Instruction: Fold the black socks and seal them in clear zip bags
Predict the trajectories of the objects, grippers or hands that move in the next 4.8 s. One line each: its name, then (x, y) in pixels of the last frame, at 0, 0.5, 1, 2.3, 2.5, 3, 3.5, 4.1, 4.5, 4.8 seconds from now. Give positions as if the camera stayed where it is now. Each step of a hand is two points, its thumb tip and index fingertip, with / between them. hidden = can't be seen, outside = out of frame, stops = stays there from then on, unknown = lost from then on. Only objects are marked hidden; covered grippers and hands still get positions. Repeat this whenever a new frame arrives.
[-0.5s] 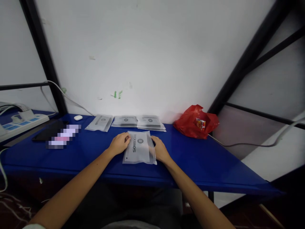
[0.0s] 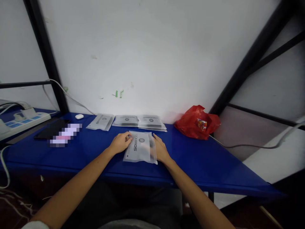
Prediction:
frosted clear zip bag with logo: (141, 148) (143, 152) (144, 156) (86, 141) (89, 142) stops
black socks: (145, 144) (146, 144) (147, 145) (145, 144) (144, 144) (144, 144) (144, 144) (142, 143) (138, 142) (145, 149)
left hand: (131, 139)/(132, 137) (128, 137)/(128, 134) (124, 138)/(126, 140) (111, 136)/(112, 133) (126, 136)/(125, 132) (128, 138)/(126, 134) (126, 137)/(125, 133) (153, 153)/(148, 147) (143, 148)/(143, 147) (141, 137)/(141, 140)

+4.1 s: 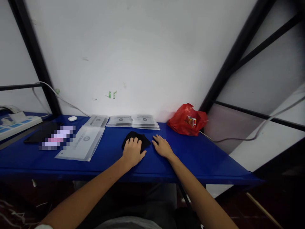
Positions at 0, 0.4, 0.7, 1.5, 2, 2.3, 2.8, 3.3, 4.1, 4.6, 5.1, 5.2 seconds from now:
black socks: (136, 141) (133, 141) (139, 147) (133, 147) (136, 144) (138, 144) (138, 141) (138, 143) (138, 130) (136, 142) (134, 139) (134, 139)
left hand: (146, 150)/(142, 145) (136, 146)/(136, 146) (133, 136)/(134, 139) (126, 147)/(121, 143) (112, 135)/(111, 131) (123, 145)/(122, 144) (125, 138)/(123, 137) (123, 139)/(122, 135) (119, 124)/(121, 124) (123, 147)/(123, 142) (121, 141)/(121, 138) (121, 140)/(121, 138)
right hand: (153, 141)/(153, 136) (153, 141)/(153, 136) (153, 141)/(153, 136) (144, 146)/(143, 142) (160, 147)/(155, 143) (152, 143)/(153, 143) (150, 140)/(149, 132) (149, 139)/(149, 135) (155, 129)/(152, 127) (146, 149)/(145, 143) (150, 142)/(149, 140) (151, 141)/(149, 141)

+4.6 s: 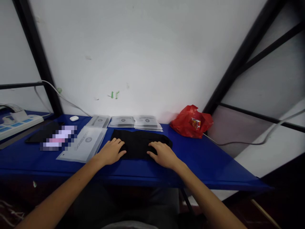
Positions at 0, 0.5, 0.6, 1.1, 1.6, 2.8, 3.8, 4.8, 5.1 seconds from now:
black socks: (139, 144) (136, 140) (136, 140) (138, 147) (139, 147) (137, 147) (138, 147) (134, 149) (133, 147)
left hand: (126, 149)/(126, 144) (123, 143)/(123, 140) (123, 142)/(123, 140) (127, 142)/(126, 139) (128, 142)/(125, 136) (127, 142)/(123, 135) (121, 159)/(120, 147) (112, 150)/(112, 152) (111, 147)/(111, 148)
right hand: (149, 151)/(148, 146) (153, 144)/(152, 142) (154, 143)/(152, 143) (160, 145)/(161, 143) (162, 141)/(163, 135) (156, 140)/(157, 135) (154, 160)/(151, 155) (155, 147)/(157, 151) (148, 140)/(150, 143)

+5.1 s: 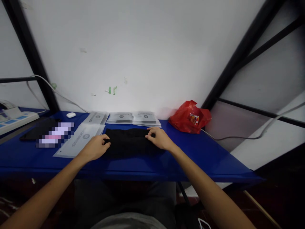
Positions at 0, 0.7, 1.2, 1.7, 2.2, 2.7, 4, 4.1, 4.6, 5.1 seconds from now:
black socks: (131, 143) (133, 142) (130, 148) (131, 145) (132, 146) (135, 146) (126, 137) (127, 138) (138, 140) (130, 139)
left hand: (110, 143)/(109, 144) (113, 156)/(115, 149) (107, 150)/(109, 153) (112, 136)/(112, 135) (117, 143)/(115, 138) (118, 148)/(113, 145) (108, 122)/(107, 120) (114, 123)/(114, 121) (131, 135)/(132, 130) (122, 138)/(123, 134)
right hand: (146, 136)/(148, 139) (149, 155)/(147, 146) (153, 151)/(150, 152) (148, 137)/(147, 137) (141, 145)/(141, 137) (156, 140)/(157, 132) (159, 138)/(160, 134) (158, 139)/(160, 134) (159, 138)/(160, 134) (164, 139)/(161, 138)

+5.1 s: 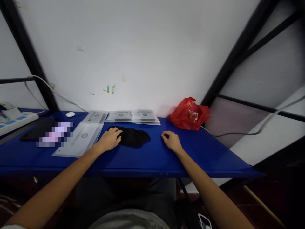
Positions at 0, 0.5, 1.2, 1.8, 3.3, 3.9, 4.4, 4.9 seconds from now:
black socks: (130, 137) (127, 137) (122, 135) (124, 135) (138, 135) (131, 139) (142, 138) (143, 139)
left hand: (121, 136)/(123, 132) (116, 133)/(117, 129) (111, 132)/(106, 131) (111, 125)/(111, 122) (138, 141)/(139, 138) (127, 138)/(125, 130) (140, 139)/(138, 130) (125, 143)/(125, 136)
right hand: (164, 136)/(160, 136) (159, 134)/(157, 135) (122, 139)/(119, 134) (144, 131)/(144, 125) (144, 143)/(139, 141) (137, 145)/(132, 137) (147, 142)/(146, 140) (139, 136)/(135, 132)

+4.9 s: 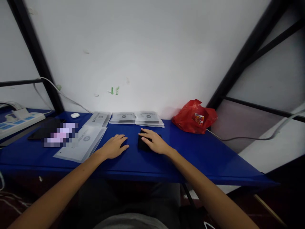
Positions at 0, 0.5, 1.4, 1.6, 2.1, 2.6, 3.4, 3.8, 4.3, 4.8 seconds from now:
frosted clear zip bag with logo: (82, 143) (82, 143) (81, 142) (94, 142) (127, 136) (132, 135) (134, 135) (132, 137) stops
black socks: (148, 142) (160, 143) (166, 144) (170, 144) stops
left hand: (129, 145)/(128, 138) (108, 140)/(107, 135) (97, 140)/(96, 143) (107, 143)/(106, 146) (130, 135)/(131, 138) (122, 137)/(124, 139) (124, 137)/(126, 140) (119, 140)/(121, 141) stops
right hand: (143, 139)/(139, 135) (152, 135)/(156, 132) (157, 138)/(159, 134) (159, 138)/(161, 135) (143, 149)/(137, 142) (147, 143)/(142, 135) (133, 141)/(131, 137) (129, 147)/(128, 135) (162, 149)/(162, 138) (169, 151)/(163, 137)

